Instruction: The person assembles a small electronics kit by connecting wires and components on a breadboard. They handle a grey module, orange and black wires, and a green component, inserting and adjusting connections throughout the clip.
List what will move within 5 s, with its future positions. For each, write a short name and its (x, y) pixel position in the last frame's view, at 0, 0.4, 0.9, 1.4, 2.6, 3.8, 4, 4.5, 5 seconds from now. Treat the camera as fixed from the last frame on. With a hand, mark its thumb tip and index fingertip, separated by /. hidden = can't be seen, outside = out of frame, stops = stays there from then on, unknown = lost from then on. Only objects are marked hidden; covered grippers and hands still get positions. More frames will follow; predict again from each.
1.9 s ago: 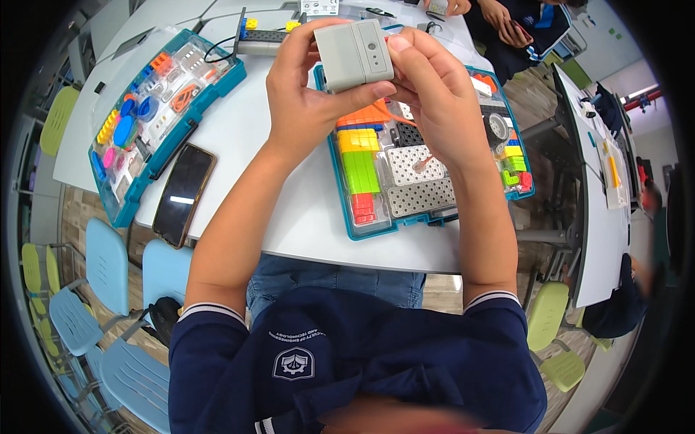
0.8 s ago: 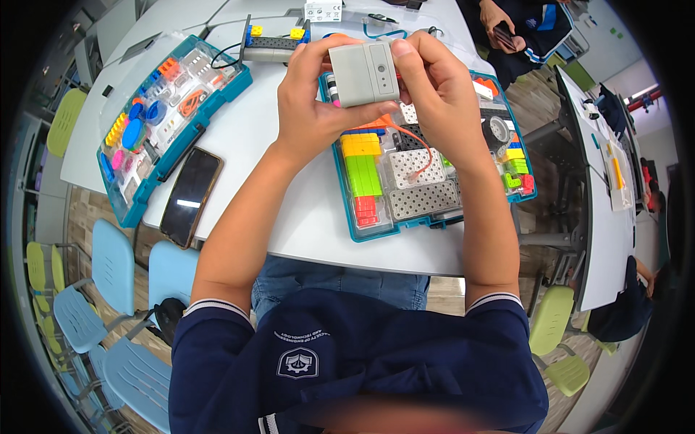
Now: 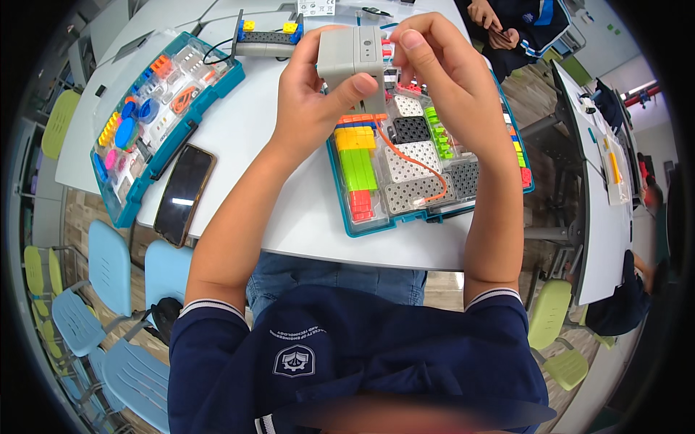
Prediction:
grey controller module with red pins: (337, 56) (319, 56) (275, 54) (333, 76) (334, 74) (352, 89) (348, 93) (356, 80) (358, 83)
grey battery module with orange cable: (369, 56) (355, 51) (475, 33) (388, 58) (389, 127) (393, 141) stops
left hand: (371, 77)/(348, 34) (331, 47)/(341, 46) (249, 20)/(284, 25) (292, 35)/(332, 47) (288, 29)/(358, 38) (333, 52)/(374, 42) (384, 98)/(370, 60) (381, 99)/(396, 90) (389, 101)/(400, 95)
right hand: (398, 42)/(389, 38) (335, 72)/(356, 43) (462, 17)/(422, 10) (399, 29)/(370, 47) (379, 146)/(371, 101) (429, 93)/(411, 94) (423, 90)/(412, 101) (408, 104)/(406, 124) (411, 105)/(407, 129)

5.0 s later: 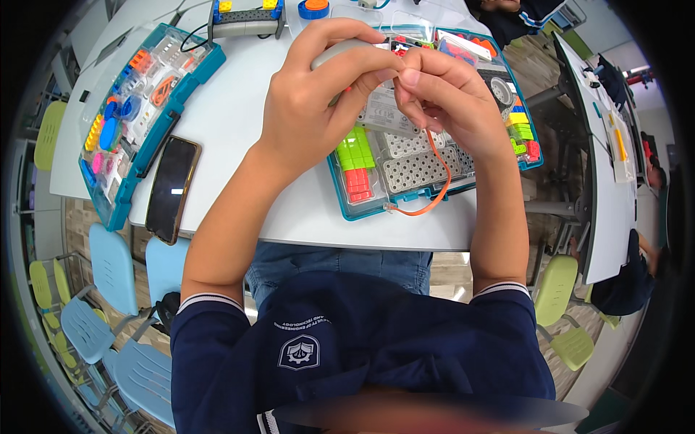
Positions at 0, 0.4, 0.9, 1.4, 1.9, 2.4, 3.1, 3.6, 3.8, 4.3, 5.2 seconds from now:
grey controller module with red pins: (343, 51) (343, 50) (342, 65) (340, 63) (337, 62) (333, 61) (266, 41) (314, 66) (341, 86) (349, 86) (329, 69)
left hand: (381, 70)/(393, 61) (381, 70)/(392, 60) (369, 76)/(385, 65) (369, 74)/(382, 61) (371, 72)/(377, 62) (363, 69)/(373, 56) (254, 8)/(262, 7) (324, 21)/(338, 22) (381, 73)/(380, 64) (392, 83)/(386, 75) (354, 62)/(347, 51)
right hand: (407, 73)/(403, 99) (404, 72)/(401, 97) (394, 77)/(393, 99) (393, 74)/(390, 94) (392, 74)/(392, 94) (381, 81)/(379, 94) (392, 83)/(383, 89) (405, 68)/(394, 70) (403, 76)/(401, 72) (405, 79)/(408, 73) (396, 82)/(384, 81)

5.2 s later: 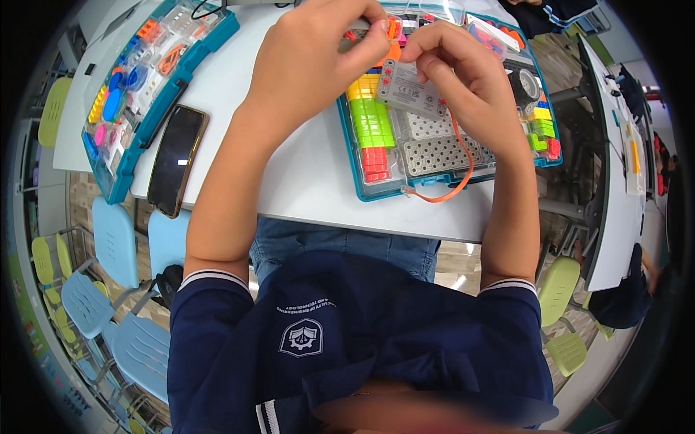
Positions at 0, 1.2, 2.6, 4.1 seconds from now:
grey controller module with red pins: (353, 39) (384, 45) (385, 50) (381, 53)
left hand: (381, 35)/(373, 22) (391, 47)/(410, 6) (408, 64)/(409, 23) (409, 61)/(419, 19)
right hand: (424, 59)/(412, 58) (415, 43)/(410, 32) (408, 52)/(418, 40) (420, 53)/(412, 48)

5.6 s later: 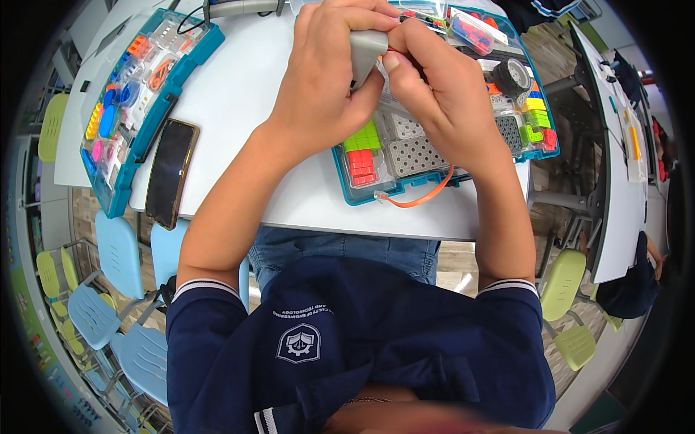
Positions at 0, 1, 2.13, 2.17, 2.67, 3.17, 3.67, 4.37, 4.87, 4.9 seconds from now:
grey controller module with red pins: (367, 54) (371, 33) (321, 30) (322, 30) (336, 36) (352, 14) (347, 21) (375, 40) (391, 71) (390, 71)
left hand: (385, 57)/(391, 20) (379, 34)/(394, 19) outside outside outside (380, 18)/outside (393, 50)/outside (380, 38)/outside (395, 44)/(394, 31) (398, 48)/(395, 27)
right hand: (387, 60)/(390, 61) (398, 38)/(395, 46) (388, 41)/(389, 39) (380, 48)/(384, 42) (362, 62)/(374, 56) (392, 33)/(407, 50) (393, 33)/(411, 52) (430, 19)/(426, 37) (421, 21)/(421, 33) (422, 21)/(422, 33)

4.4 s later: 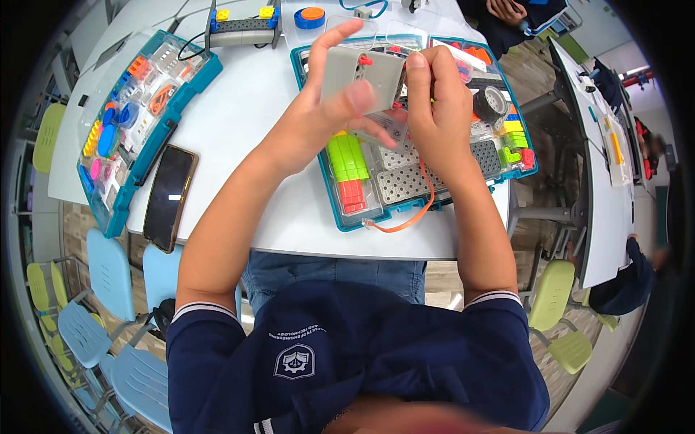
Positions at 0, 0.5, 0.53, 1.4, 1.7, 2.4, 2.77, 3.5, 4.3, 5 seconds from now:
grey controller module with red pins: (364, 79) (377, 107) (377, 107) (360, 79) (355, 76) (374, 77) (377, 84) (371, 80) (367, 81) (361, 67)
left hand: (370, 82)/(360, 28) (382, 82)/(380, 67) (385, 86)/(381, 63) (337, 87)/(367, 57) (371, 103)/(354, 43) (395, 119)/(374, 41) (389, 123)/(389, 42) (382, 107)/(391, 49) (382, 98)/(389, 50) (354, 80)/(366, 37)
right hand: (413, 57)/(409, 73) (405, 60)/(405, 70) (406, 60)/(406, 70) (375, 72)/(373, 99) (379, 69)/(375, 98) (420, 54)/(399, 81) (410, 73)/(406, 78) (399, 80)/(401, 86) (398, 80)/(393, 94) (387, 84)/(376, 101)

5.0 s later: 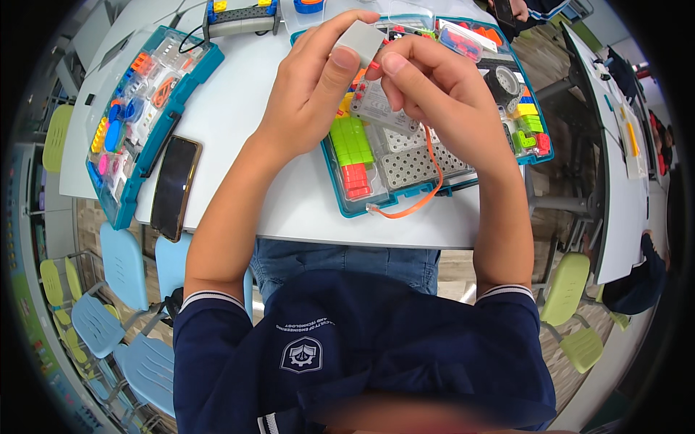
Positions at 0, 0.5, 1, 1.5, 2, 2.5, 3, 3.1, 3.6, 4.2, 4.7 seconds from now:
grey controller module with red pins: (358, 46) (366, 65) (368, 80) (361, 82) (337, 62) (343, 66) (350, 73) stops
left hand: (349, 57)/(364, 16) (385, 76)/(384, 34) (387, 117)/(383, 42) (384, 111)/(370, 48) (363, 78)/(342, 26) (371, 86)/(349, 31) (378, 96)/(355, 36) (377, 95)/(354, 36) (378, 94)/(357, 35) stops
right hand: (386, 60)/(377, 79) (380, 94)/(382, 101) (385, 117)/(397, 122) (381, 118)/(395, 119) (501, 151)/(498, 129) unknown

